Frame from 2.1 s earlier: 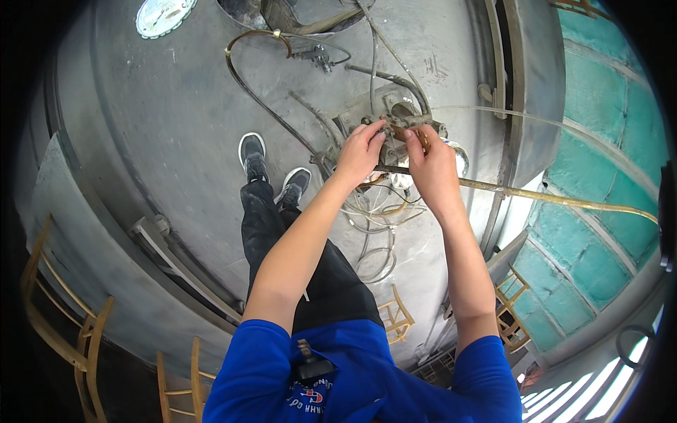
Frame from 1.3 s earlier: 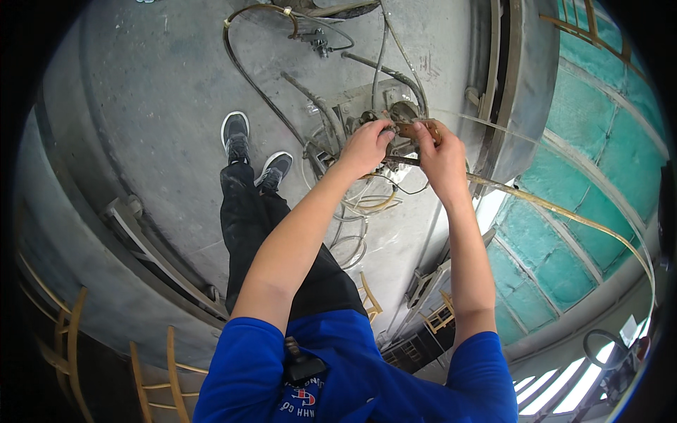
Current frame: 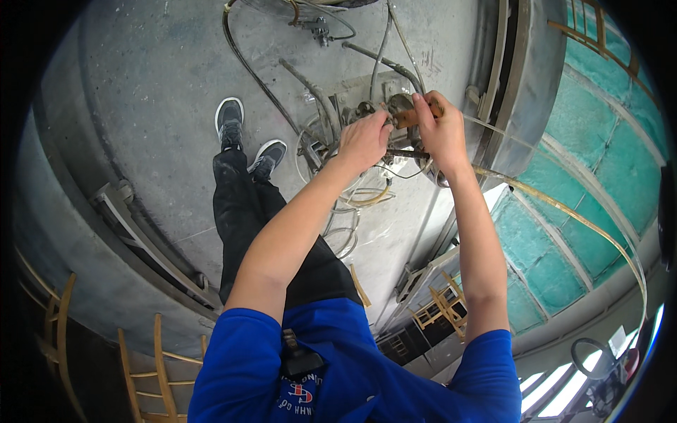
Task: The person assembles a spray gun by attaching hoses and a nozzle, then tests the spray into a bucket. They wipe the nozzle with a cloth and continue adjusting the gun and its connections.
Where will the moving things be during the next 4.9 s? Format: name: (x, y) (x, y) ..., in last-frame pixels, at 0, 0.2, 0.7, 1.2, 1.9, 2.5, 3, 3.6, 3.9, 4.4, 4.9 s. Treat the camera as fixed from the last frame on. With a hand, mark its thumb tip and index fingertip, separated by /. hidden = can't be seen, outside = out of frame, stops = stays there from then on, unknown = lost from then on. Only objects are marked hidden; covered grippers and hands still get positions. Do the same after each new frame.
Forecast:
metal adjustable wrench: (417, 114) (417, 114) (415, 113) (417, 112) (401, 280) (268, 226) (406, 293) (405, 258) (385, 236) (348, 52) (372, 71)
right hand: (416, 96)/(419, 109) (415, 95)/(418, 108) (414, 93)/(415, 107) (412, 92)/(416, 106) (428, 277)/(412, 277) (346, 271)/(368, 251) (428, 270)/(409, 262) (410, 249)/(400, 257) (422, 224)/(396, 207) (360, 136)/(342, 122) (355, 136)/(369, 151)

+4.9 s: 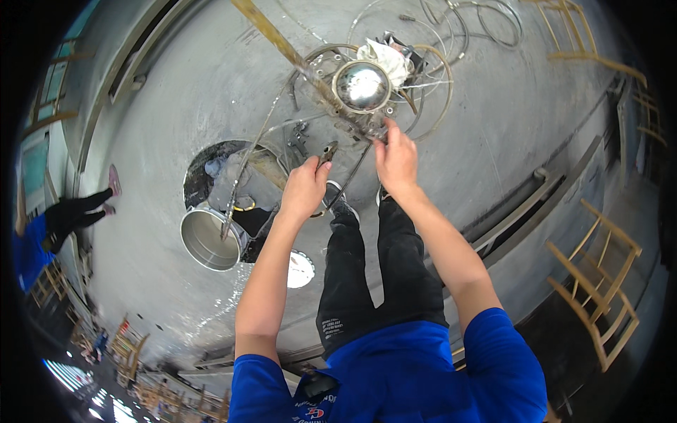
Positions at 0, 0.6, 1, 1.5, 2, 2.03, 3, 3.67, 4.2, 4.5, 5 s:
metal adjustable wrench: (320, 165) (333, 155) (363, 171) (368, 208) (385, 171) (387, 171) (395, 165) (378, 169) (352, 181) (348, 182) (346, 181)
long yellowish hose: (280, 44) (475, 69) (276, 34) (446, 13) (431, 25) stops
left hand: (327, 165)/(318, 169) (337, 165)/(322, 149) (357, 189)/(349, 171) (404, 128)/(413, 110) (400, 85)/(422, 69) (398, 87)/(420, 70) (397, 94)/(411, 78) (370, 109)/(367, 63) (351, 116)/(345, 95) (351, 121)/(345, 103) (351, 123)/(345, 107)
right hand: (379, 139)/(386, 121) (471, 143)/(443, 147) (361, 146)/(348, 158) (352, 163)/(347, 172) (369, 140)/(369, 149) (369, 139)/(370, 149) (364, 136)/(371, 144) (358, 134)/(363, 146) (352, 141)/(355, 146) (351, 143)/(346, 151) (349, 142)/(345, 152)

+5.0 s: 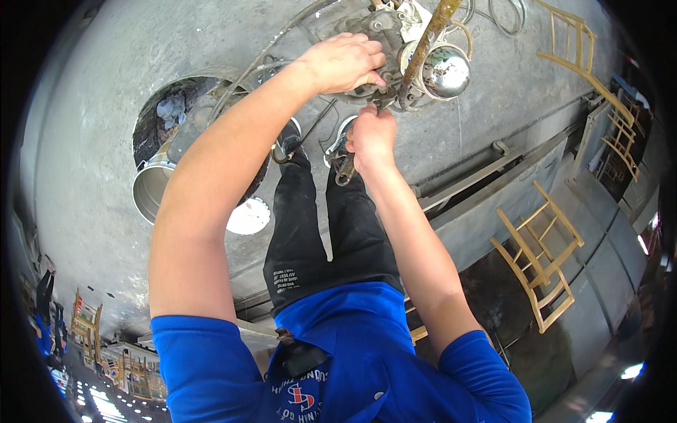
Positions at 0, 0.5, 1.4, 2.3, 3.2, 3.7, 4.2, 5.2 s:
metal adjustable wrench: (360, 144) (356, 141) (348, 129) (351, 105) (400, 145) (422, 139) (443, 146) (431, 106)
long yellowish hose: (432, 34) (432, 34) (432, 34) (432, 34) (432, 34) (432, 34) (555, 38) outside
left hand: (381, 85)/(372, 64) (379, 82)/(370, 64) (381, 86)/(370, 66) (348, 75)/(340, 52) (338, 130)/(339, 119) (392, 129)/(398, 120) (505, 119)/(488, 100) (454, 15)/(433, 6)
right hand: (370, 103)/(363, 113) (370, 101)/(364, 111) (364, 102)/(362, 110) (358, 96)/(348, 97) (394, 117)/(389, 120) (413, 110)/(412, 107) (445, 151)/(450, 139) (423, 97)/(414, 97)

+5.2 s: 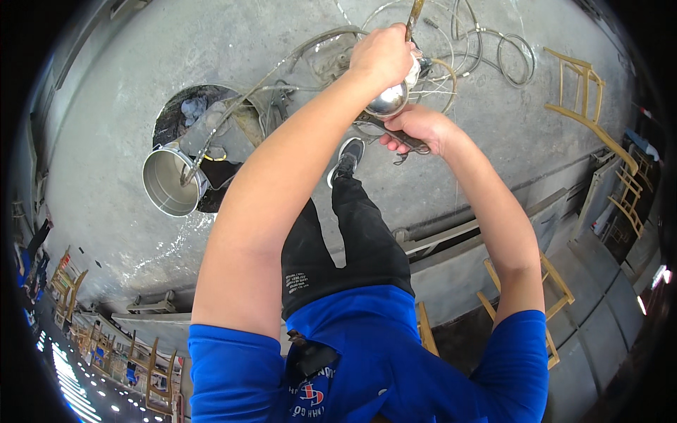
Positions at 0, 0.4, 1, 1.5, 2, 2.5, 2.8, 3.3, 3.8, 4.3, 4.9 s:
metal adjustable wrench: (394, 132) (401, 123) (376, 146) (330, 143) (332, 131) (328, 135) (325, 139) (367, 161) (394, 132) (403, 123) (396, 128)
long yellowish hose: (415, 15) (412, 20) (413, 17) (410, 31) (411, 31) (410, 29) stops
left hand: (412, 46)/(398, 41) (410, 47)/(401, 44) (410, 44)/(400, 42) (411, 43)/(401, 42) (412, 43)/(401, 43) (410, 44)/(401, 43) (408, 45)/(399, 42) (342, 56)/(345, 51) (332, 104)/(339, 109) (335, 113)/(339, 110) (335, 100)/(340, 112)
right hand: (385, 122)/(379, 124) (392, 115)/(387, 118) (372, 151)/(374, 150) (320, 153)/(329, 147) (305, 130)/(305, 128) (314, 119)/(315, 118) (302, 148)/(305, 147) (368, 151)/(369, 148) (388, 127)/(387, 128) (398, 120)/(400, 123) (388, 124)/(386, 128)

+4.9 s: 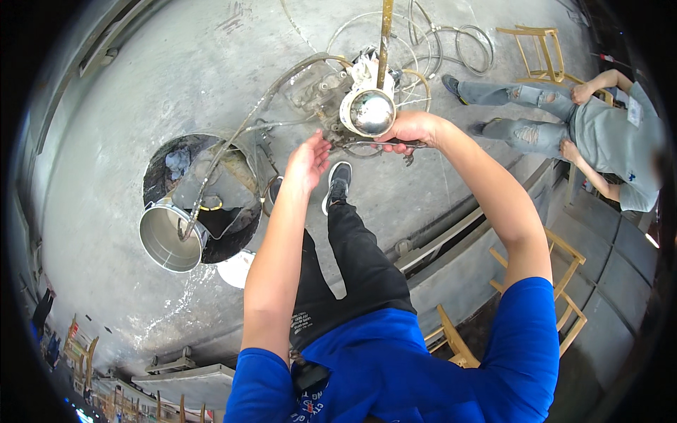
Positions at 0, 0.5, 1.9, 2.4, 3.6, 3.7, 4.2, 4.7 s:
metal adjustable wrench: (385, 144) (366, 167) (322, 158) (315, 151) (299, 201) (301, 207) (322, 260) (420, 250)
left hand: (320, 129)/(326, 139) (323, 125)/(328, 138) (323, 166)/(317, 156) (317, 151)/(315, 144) (295, 189)/(300, 187) (297, 195)/(300, 196) (330, 261)/(332, 262) (379, 274)/(382, 262)
right hand: (377, 142)/(375, 146) (358, 161)/(355, 165) (369, 152)/(356, 153) (366, 152)/(353, 155) (317, 227)/(320, 199) (313, 234)/(318, 202) (333, 275)/(337, 246) (427, 262)/(420, 235)

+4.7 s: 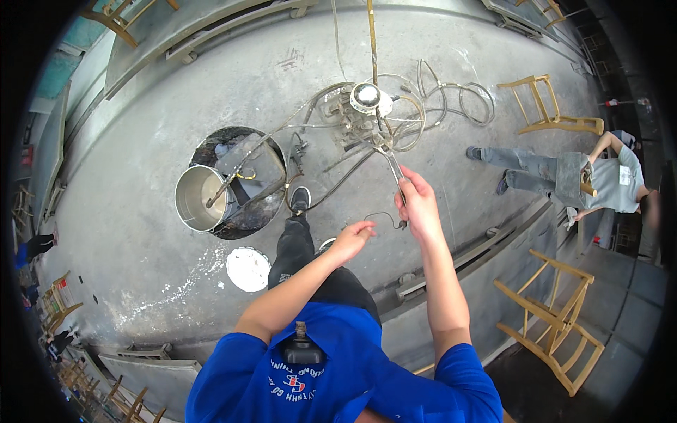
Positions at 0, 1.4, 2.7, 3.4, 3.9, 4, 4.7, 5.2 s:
metal adjustable wrench: (397, 176) (383, 127) (337, 144) (333, 143) (312, 152) (312, 152) (307, 151) (351, 165)
left hand: (370, 230)/(375, 225) (345, 129)/(342, 118) (336, 148)/(334, 145) (332, 144)/(334, 141) (310, 156)/(310, 156) (310, 156)/(309, 157) (307, 153)/(307, 154) (348, 167)/(348, 157)
right hand: (401, 180)/(398, 168) (390, 123)/(386, 127) (333, 163)/(337, 161) (356, 160)/(358, 159) (351, 138)/(359, 135) (350, 136)/(359, 134) (350, 135)/(358, 135) (357, 158)/(344, 164)

